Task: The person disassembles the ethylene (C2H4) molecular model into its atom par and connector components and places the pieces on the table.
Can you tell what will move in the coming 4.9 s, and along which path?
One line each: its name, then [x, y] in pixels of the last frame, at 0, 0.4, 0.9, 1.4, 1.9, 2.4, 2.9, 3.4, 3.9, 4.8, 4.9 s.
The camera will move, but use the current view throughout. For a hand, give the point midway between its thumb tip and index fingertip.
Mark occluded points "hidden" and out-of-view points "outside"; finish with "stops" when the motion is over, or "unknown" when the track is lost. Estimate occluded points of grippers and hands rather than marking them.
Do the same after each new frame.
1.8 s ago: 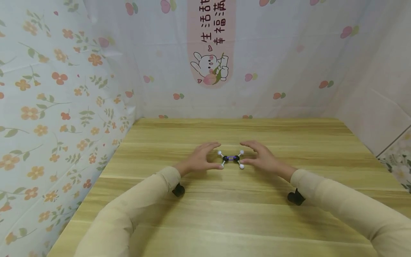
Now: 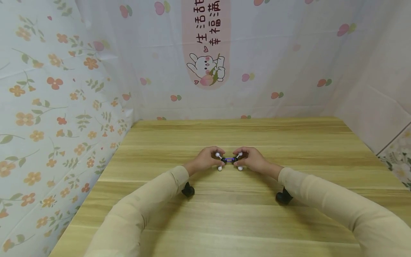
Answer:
black and purple molecular model: [229, 160] [229, 160] [229, 158] [228, 153] [227, 153] [225, 153] [223, 153] [220, 155] stops
white atom ball: [241, 153] [241, 153] [242, 151] [241, 148] [240, 149] [240, 150] [239, 151] [237, 154] [235, 158] stops
white atom ball: [240, 168] [241, 168] [240, 166] [239, 163] [237, 164] [236, 166] [233, 168] [229, 169] [225, 170] stops
short white connector rod: [238, 165] [238, 164] hidden hidden hidden hidden hidden [229, 164] hidden hidden hidden
left hand: [227, 159] [227, 158] [227, 154] [228, 148] [229, 145] [235, 154] [235, 156] [233, 158] [234, 162] stops

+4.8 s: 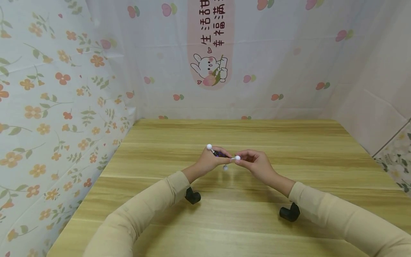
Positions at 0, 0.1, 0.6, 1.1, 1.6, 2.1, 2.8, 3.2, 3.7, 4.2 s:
white atom ball: [238, 158] [237, 158] [237, 157] [246, 154] [252, 147] [260, 139] [269, 139] [271, 142] stops
left hand: [234, 160] [234, 161] [234, 160] [228, 160] stops
right hand: [238, 160] [238, 160] [238, 159] [246, 155] [252, 147] [262, 140] [272, 141] stops

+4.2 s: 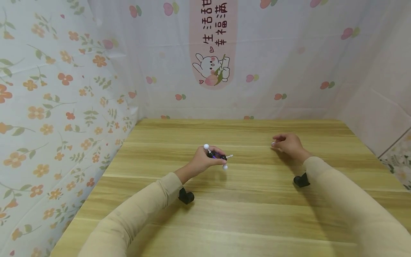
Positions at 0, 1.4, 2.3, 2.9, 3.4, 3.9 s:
black and purple molecular model: [216, 156] [217, 158] [220, 160] [219, 159] [207, 156] [208, 157]
white atom ball: [225, 167] [224, 170] [225, 172] [224, 172] [213, 167] [215, 168]
short white connector rod: [230, 156] [230, 160] [233, 162] [233, 162] [247, 154] [242, 152]
left hand: [228, 160] [228, 162] [230, 164] [230, 163] [217, 160] [217, 161]
right hand: [275, 142] [234, 160] [233, 164] [234, 163] [251, 154] [245, 151]

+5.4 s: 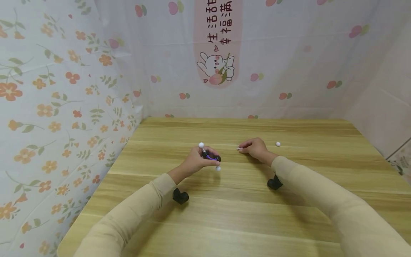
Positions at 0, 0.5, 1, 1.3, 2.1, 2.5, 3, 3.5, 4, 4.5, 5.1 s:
black and purple molecular model: [211, 156] [211, 156] [213, 157] [213, 157] [218, 157] [220, 157] [221, 157] [221, 157] [222, 159] stops
white atom ball: [218, 168] [219, 168] [220, 168] [222, 168] [229, 166] [231, 167] [232, 166] [235, 162] stops
short white connector rod: hidden hidden [219, 164] [221, 163] [226, 163] stops
left hand: [221, 160] [221, 161] [221, 160] [222, 160] [227, 160] [228, 159] [229, 160] [228, 160] [229, 162] [231, 164] [230, 165]
right hand: [242, 149] [242, 149] [243, 149] [245, 149] [239, 157] [235, 165] [233, 167] [236, 164] stops

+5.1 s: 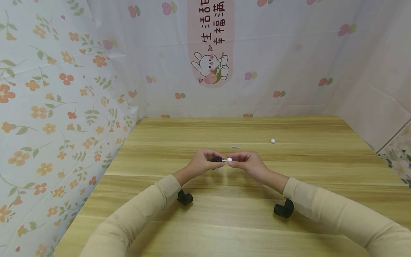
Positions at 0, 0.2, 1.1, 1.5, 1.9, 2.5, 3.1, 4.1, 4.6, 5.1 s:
white atom ball: [229, 160] [229, 159] [229, 159] [231, 158] [232, 159] [249, 153] [255, 151] [280, 145] stops
right hand: [231, 161] [230, 161] [230, 160] [232, 160] [234, 159] [252, 154] [257, 151] [281, 145] stops

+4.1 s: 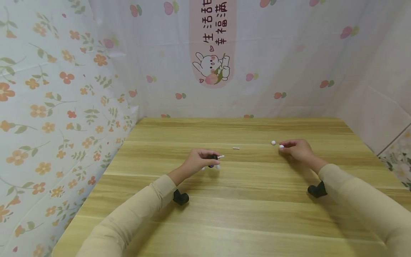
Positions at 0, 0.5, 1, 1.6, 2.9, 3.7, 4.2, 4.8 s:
black and purple molecular model: [213, 159] [213, 159] [213, 160] [213, 160] [217, 163] stops
short white connector rod: [221, 156] [220, 157] [221, 157] [221, 157] [226, 160] [229, 161] stops
right hand: [282, 146] [284, 148] [283, 148] [284, 145] [236, 160] [229, 162] stops

